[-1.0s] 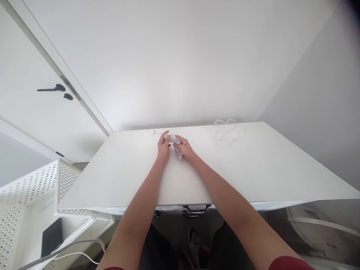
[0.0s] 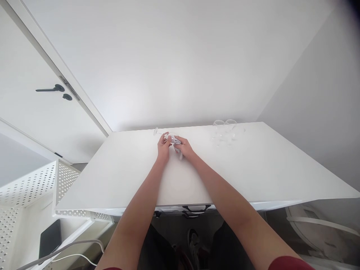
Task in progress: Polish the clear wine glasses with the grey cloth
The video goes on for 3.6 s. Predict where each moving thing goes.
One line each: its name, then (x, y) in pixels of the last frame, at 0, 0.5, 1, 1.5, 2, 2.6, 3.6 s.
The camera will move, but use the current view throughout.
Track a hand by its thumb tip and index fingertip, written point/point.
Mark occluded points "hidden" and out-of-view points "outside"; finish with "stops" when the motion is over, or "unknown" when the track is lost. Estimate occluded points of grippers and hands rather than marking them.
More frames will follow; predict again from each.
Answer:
grey cloth: (176, 144) (176, 145) (178, 152) (180, 148) (189, 145) (184, 140) (181, 140)
clear wine glass: (168, 137) (166, 140) (165, 140) (170, 139) (179, 139) (171, 139) (167, 140)
left hand: (170, 136)/(169, 133) (166, 135)/(169, 134) (167, 136)/(168, 134) (172, 137)/(173, 133) (170, 134)/(181, 144) (177, 139)/(176, 139) (176, 139)/(175, 140)
right hand: (175, 145)/(172, 139) (177, 145)/(173, 140) (174, 138)/(174, 142) (179, 135)/(178, 135) (189, 131)/(187, 135) (185, 135)/(187, 126) (184, 133)/(183, 128)

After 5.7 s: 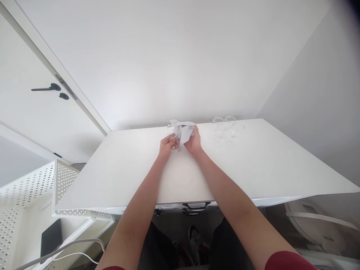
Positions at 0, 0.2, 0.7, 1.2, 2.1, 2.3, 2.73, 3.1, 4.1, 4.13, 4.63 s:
grey cloth: (184, 132) (186, 130) (179, 132) (181, 130) (180, 137) (186, 138) (184, 134) (183, 136) (177, 135) (178, 133) (175, 147)
clear wine glass: (175, 135) (178, 135) (177, 137) (181, 136) (179, 138) (182, 138) (182, 138) (181, 137) (176, 136) (177, 136) (170, 137)
left hand: (177, 138)/(176, 136) (180, 140)/(181, 138) (182, 141)/(184, 139) (183, 142)/(185, 140) (181, 143)/(178, 148) (185, 143)/(182, 151) (181, 145)/(178, 151) (184, 142)/(181, 149) (177, 140)/(175, 147) (177, 140)/(176, 146) (166, 132)/(171, 133)
right hand: (193, 126)/(183, 128) (195, 126)/(188, 127) (189, 127)/(186, 128) (188, 128)/(187, 130) (177, 135)/(180, 130) (189, 131)/(183, 131) (181, 133)/(187, 129) (187, 127)/(181, 132) (177, 134)/(177, 134) (178, 134)/(178, 134) (174, 135)/(174, 141)

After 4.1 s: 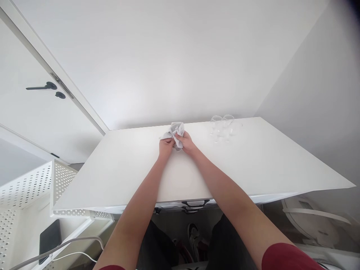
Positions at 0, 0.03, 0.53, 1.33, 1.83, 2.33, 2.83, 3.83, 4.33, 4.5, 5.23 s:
grey cloth: (175, 133) (177, 132) (174, 146) (170, 143) (170, 143) (172, 142) (169, 145) (180, 137) (181, 140) stops
clear wine glass: (175, 135) (175, 135) (169, 135) (163, 136) (163, 137) (163, 137) (160, 136) (167, 133) (171, 135) stops
left hand: (176, 139)/(174, 145) (176, 139)/(175, 144) (165, 131)/(170, 131) (161, 130)/(166, 132) (159, 130)/(165, 132) (160, 130)/(165, 132) (153, 130)/(161, 131) (169, 133)/(163, 127) (177, 139)/(170, 128) stops
right hand: (176, 133)/(176, 133) (177, 132)/(176, 132) (173, 134)/(173, 140) (165, 142)/(168, 143) (167, 140)/(168, 141) (168, 138)/(170, 141) (167, 144)/(168, 141) (184, 128)/(182, 130) (183, 136)/(184, 131) (183, 136)/(184, 132) (184, 137)/(187, 133)

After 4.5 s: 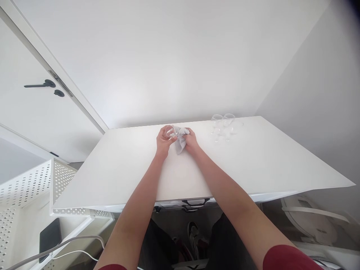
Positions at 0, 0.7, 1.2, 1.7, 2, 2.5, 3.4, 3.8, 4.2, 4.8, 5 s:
grey cloth: (181, 139) (183, 138) (183, 140) (169, 149) (170, 148) (186, 147) (185, 146) (184, 145) (169, 146) (174, 147) (174, 147)
clear wine glass: (172, 133) (171, 133) (161, 129) (167, 131) (169, 132) (204, 126) (207, 127) stops
left hand: (177, 137)/(171, 127) (177, 137)/(170, 127) (163, 130)/(158, 124) unknown
right hand: (183, 135)/(184, 131) (184, 136)/(187, 131) (184, 136)/(182, 132) (171, 151)/(165, 148) (171, 152)/(170, 150) (185, 145)/(188, 144) unknown

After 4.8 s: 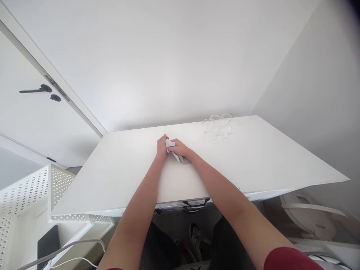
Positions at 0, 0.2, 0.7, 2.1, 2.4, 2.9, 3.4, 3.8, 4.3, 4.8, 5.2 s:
grey cloth: (173, 149) (173, 148) (173, 149) (173, 147) (169, 151) (171, 154) (172, 153) (172, 153) (172, 160) (172, 167) (172, 173)
clear wine glass: (208, 127) (208, 127) (208, 127) (208, 127) (208, 127) (208, 127) (208, 127) (206, 128) (203, 128) (170, 134) (137, 140)
clear wine glass: (215, 127) (215, 127) (215, 127) (215, 127) (215, 127) (215, 127) (214, 129) (213, 130) (209, 130) (176, 138) (143, 145)
clear wine glass: (226, 124) (226, 124) (226, 124) (226, 124) (226, 124) (226, 124) (226, 127) (225, 128) (222, 129) (188, 134) (156, 140)
clear wine glass: (218, 125) (218, 125) (218, 125) (218, 125) (218, 125) (218, 125) (218, 122) (215, 123) (212, 123) (177, 128) (143, 133)
left hand: (167, 134)/(167, 142) (167, 134)/(167, 143) (167, 134)/(167, 142) (166, 133)/(167, 137) (168, 133)/(166, 141) (172, 134)/(169, 142) (171, 135)/(169, 142) (171, 136)/(169, 142) (180, 142)/(180, 144) unknown
right hand: (171, 150)/(173, 149) (171, 150)/(174, 149) (171, 150)/(174, 149) (169, 147)/(167, 135) (201, 133)/(199, 129) (221, 125)/(212, 120) (221, 126)/(213, 122) (221, 128)/(213, 124) (215, 131)/(209, 128) (183, 134)/(177, 132) (151, 140)/(143, 139)

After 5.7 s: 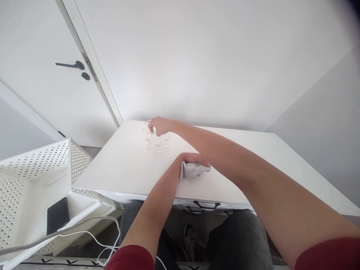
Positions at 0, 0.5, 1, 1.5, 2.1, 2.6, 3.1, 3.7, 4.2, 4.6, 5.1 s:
grey cloth: (194, 170) (205, 154) (207, 148) (211, 145) (211, 148) (213, 147) (215, 149) (208, 150) (204, 153) (207, 153) (208, 156)
clear wine glass: (156, 140) (159, 140) (159, 140) (159, 140) (158, 140) (195, 144) (200, 150) stops
left hand: (210, 167)/(211, 166) (205, 140)/(205, 140) (199, 136)/(197, 136) (177, 147)/(176, 148) (165, 144)/(155, 143) (196, 150)/(191, 141) (198, 154)/(195, 145) (196, 150)/(194, 146) (181, 141)/(181, 150) (184, 143)/(184, 150) (184, 143)/(182, 151)
right hand: (162, 136)/(153, 134) (195, 118)/(192, 119) (210, 143)/(208, 142) (219, 142)/(221, 135) (220, 138)/(216, 139) (218, 139)/(217, 137) (215, 142)/(215, 140) (207, 154)/(204, 140) (205, 161)/(201, 142) (207, 157)/(202, 143) (208, 152)/(202, 141)

